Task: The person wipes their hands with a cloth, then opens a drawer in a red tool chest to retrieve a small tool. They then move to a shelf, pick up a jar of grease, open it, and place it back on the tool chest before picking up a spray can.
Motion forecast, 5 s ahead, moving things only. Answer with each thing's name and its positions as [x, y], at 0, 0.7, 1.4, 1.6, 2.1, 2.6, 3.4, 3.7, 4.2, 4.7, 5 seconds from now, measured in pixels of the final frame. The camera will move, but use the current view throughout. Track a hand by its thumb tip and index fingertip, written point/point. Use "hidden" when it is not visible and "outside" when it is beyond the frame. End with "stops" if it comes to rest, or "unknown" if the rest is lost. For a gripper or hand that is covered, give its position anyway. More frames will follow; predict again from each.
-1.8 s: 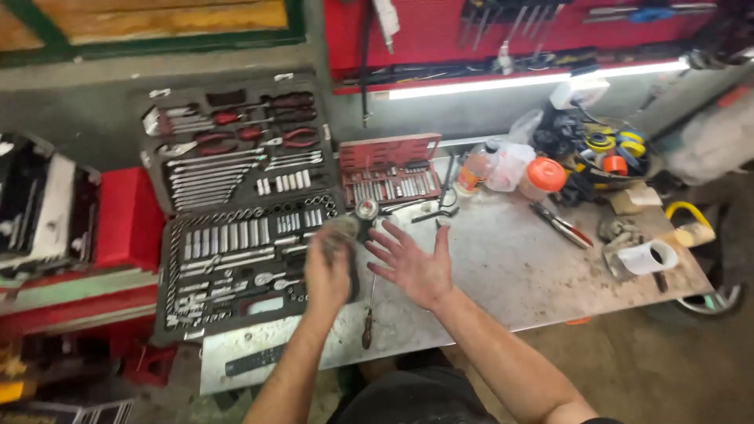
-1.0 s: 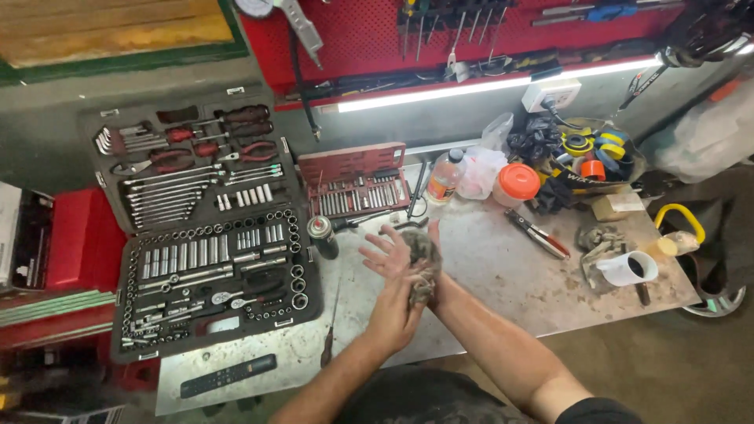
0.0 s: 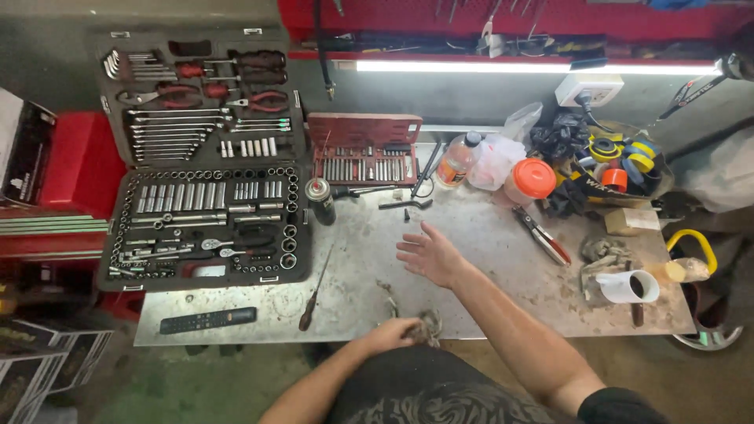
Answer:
dirty grey rag: [426, 327] [404, 275] [440, 294] [417, 278] [374, 262] [395, 261] [387, 270] [381, 234] [404, 247] [393, 227] [397, 225]
left hand: [414, 341]/[424, 327] [411, 284]/[406, 244] [472, 324]/[484, 317] [424, 280]/[427, 260] [367, 223]/[356, 228] [390, 262]/[394, 244] [386, 278]/[394, 262] [380, 239]/[379, 222] [402, 242]/[406, 236] [368, 215]/[355, 194] [395, 241]/[384, 223]
right hand: [423, 221]/[405, 237] [407, 239]/[380, 241] [413, 197]/[372, 205] [438, 187]/[388, 191] [468, 207]/[388, 181] [366, 236]/[360, 238] [348, 243]/[344, 194] [371, 232]/[372, 187] [405, 215]/[390, 180] [400, 225]/[395, 211] [408, 224]/[400, 213]

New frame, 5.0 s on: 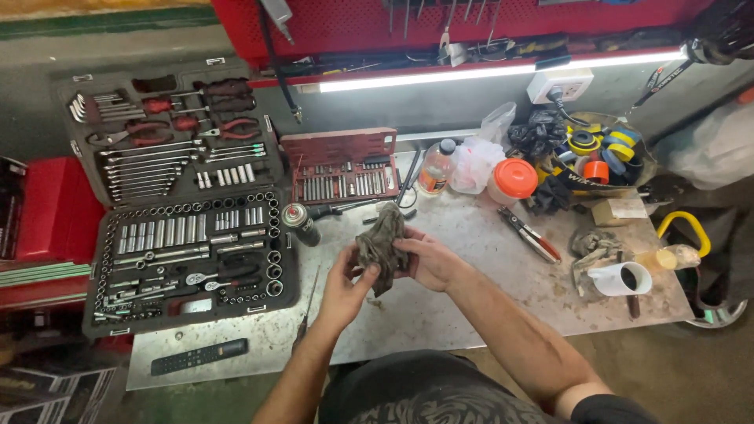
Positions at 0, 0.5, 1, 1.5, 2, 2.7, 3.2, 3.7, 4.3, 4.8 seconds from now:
dirty grey rag: [383, 245] [338, 250] [389, 250] [370, 247] [404, 281] [401, 277] [411, 283] [371, 249] [399, 275] [378, 273]
dark-handled screwdriver: [303, 324] [303, 324] [303, 324] [303, 324] [303, 324] [303, 324] [303, 324] [303, 324] [303, 324] [316, 283]
left hand: [381, 263]/[369, 244] [341, 249]/[336, 240] [401, 264]/[397, 248] [367, 251]/[363, 232] [394, 277]/[401, 258] [395, 284]/[405, 262] [417, 290]/[422, 276] [374, 251]/[367, 235] [359, 303]/[344, 275] [317, 286]/[312, 272]
right hand: [394, 242]/[385, 231] [389, 233]/[383, 206] [366, 236]/[359, 199] [373, 240]/[366, 197] [374, 247]/[365, 211] [371, 244]/[373, 230] [366, 251]/[368, 252] [368, 218]/[355, 233] [395, 243]/[392, 257] [367, 261]/[375, 228]

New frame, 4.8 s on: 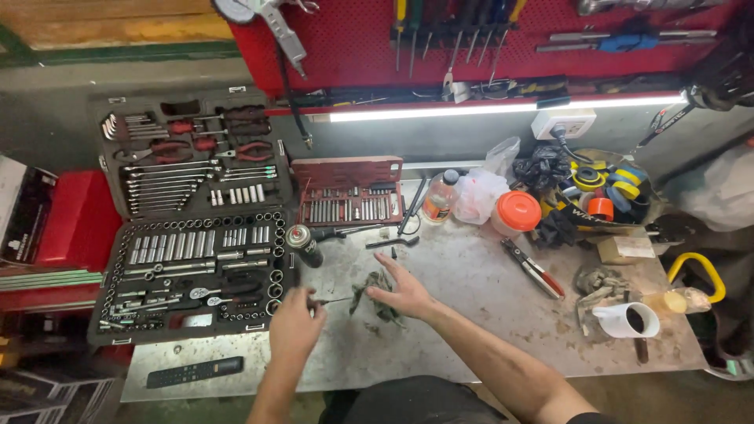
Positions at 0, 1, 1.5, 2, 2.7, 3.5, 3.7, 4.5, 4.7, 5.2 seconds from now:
dark-handled screwdriver: [316, 303] [474, 16] [469, 7] [460, 15] hidden hidden hidden hidden hidden hidden
small black brush: [392, 243] [392, 243] [392, 243] [392, 243] [392, 243] [387, 231] [381, 232] [368, 343] [362, 392] outside
left hand: [317, 306]/[313, 291] outside outside [453, 51]/[461, 5] [377, 296]/[364, 274] [370, 246]/[372, 243] [370, 248]/[371, 244] [359, 358]/[361, 350] [351, 405]/[353, 393] outside
right hand: [367, 283]/[377, 252] [419, 252]/[392, 254] unknown

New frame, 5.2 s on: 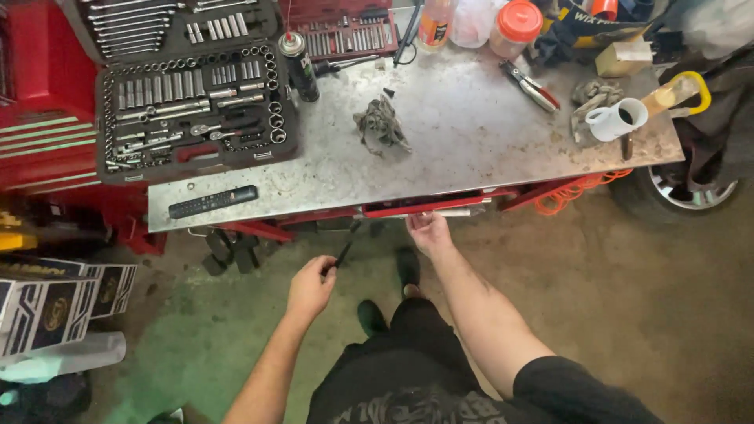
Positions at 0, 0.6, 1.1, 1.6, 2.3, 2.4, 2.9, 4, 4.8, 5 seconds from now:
small black brush: [344, 249] [417, 255] hidden hidden hidden hidden hidden hidden hidden hidden
small black bit socket: [389, 92] [389, 92] [389, 92] [389, 92] [380, 97] [379, 97] [397, 157] [396, 184] [393, 218] [392, 211]
red drawer of assorted hand tools: [424, 208] [430, 235] [432, 236] [432, 236] [432, 236] [432, 236] [432, 236] [432, 236] [425, 227] [423, 215]
silver-handled pliers: hidden [427, 232] [428, 233] [433, 226] [433, 219] [430, 216] [427, 210] [427, 206] [427, 206] hidden
left hand: [333, 267]/[336, 260] [396, 266]/[397, 263] [406, 272]/[404, 273] [402, 206]/[394, 209] [390, 106]/[392, 93] [390, 109]/[392, 98] [407, 156]/[406, 148] [396, 185]/[395, 181] [402, 215]/[402, 218] [395, 206]/[395, 209]
right hand: [422, 215]/[422, 209] [437, 283]/[434, 279] [436, 260]/[441, 253] [445, 233]/[453, 233] [456, 225]/[457, 227] [456, 228]/[459, 231] [426, 203]/[424, 202] [436, 243]/[425, 260] [473, 217]/[442, 243] [469, 204]/[435, 225]

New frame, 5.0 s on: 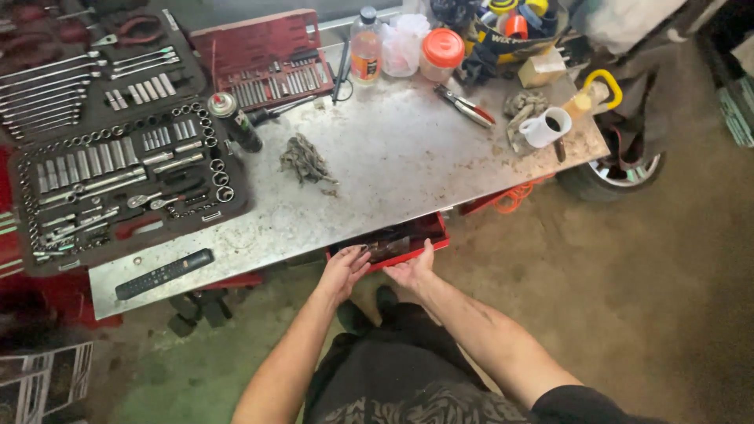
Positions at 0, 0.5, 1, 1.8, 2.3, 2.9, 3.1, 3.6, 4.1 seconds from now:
small black bit socket: [357, 250] [301, 278] [213, 316] [234, 303] [247, 302] hidden hidden hidden hidden
red drawer of assorted hand tools: [389, 245] [381, 227] [384, 231] [384, 231] [384, 231] [384, 231] [384, 231] hidden hidden
red drawer with multimeter: hidden hidden [268, 268] [276, 305] [276, 305] [274, 303] [273, 289] [234, 280] hidden
left hand: [359, 246]/[360, 248] [299, 272]/[299, 271] [215, 308]/[216, 304] [238, 306]/[242, 294] [253, 298]/[258, 299] [249, 313]/[252, 310] [230, 326]/[235, 325] [196, 316]/[203, 315] [264, 227]/[268, 233]
right hand: [429, 232]/[402, 255] [414, 206]/[385, 222] [324, 244]/[309, 246] [322, 317]/[323, 326] [306, 326]/[304, 340] [290, 320]/[296, 326] [282, 300]/[290, 299] [262, 278]/[268, 274] [279, 184]/[286, 182]

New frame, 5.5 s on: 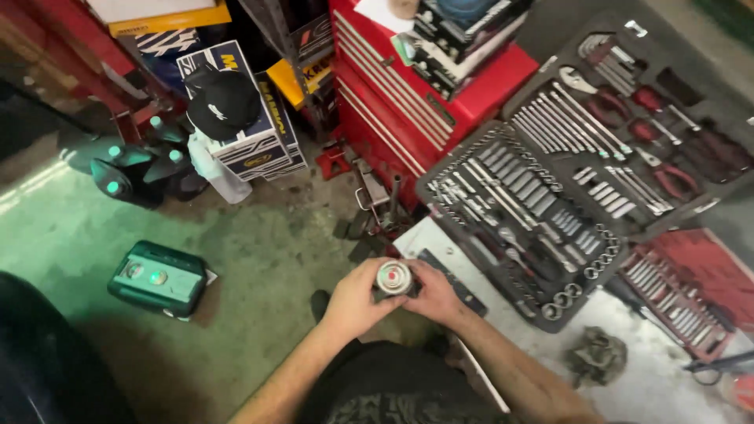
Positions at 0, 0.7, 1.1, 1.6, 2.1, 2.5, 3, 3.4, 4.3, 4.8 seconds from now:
black spray can with red straw: [394, 280] [314, 115] outside outside outside outside outside stops
round blue jar lid: [465, 6] [465, 6] [465, 6] [465, 6] [465, 6] outside outside outside outside outside
jar of red grease: [403, 6] [403, 6] [403, 6] [403, 6] [403, 6] [403, 6] [403, 6] outside outside outside
left hand: [403, 302]/[393, 264] [317, 115]/[313, 81] outside outside outside outside outside [391, 8]/outside [399, 10]/outside outside
right hand: [394, 302]/[395, 266] [314, 147]/[328, 118] [344, 22]/outside outside outside outside outside outside outside outside

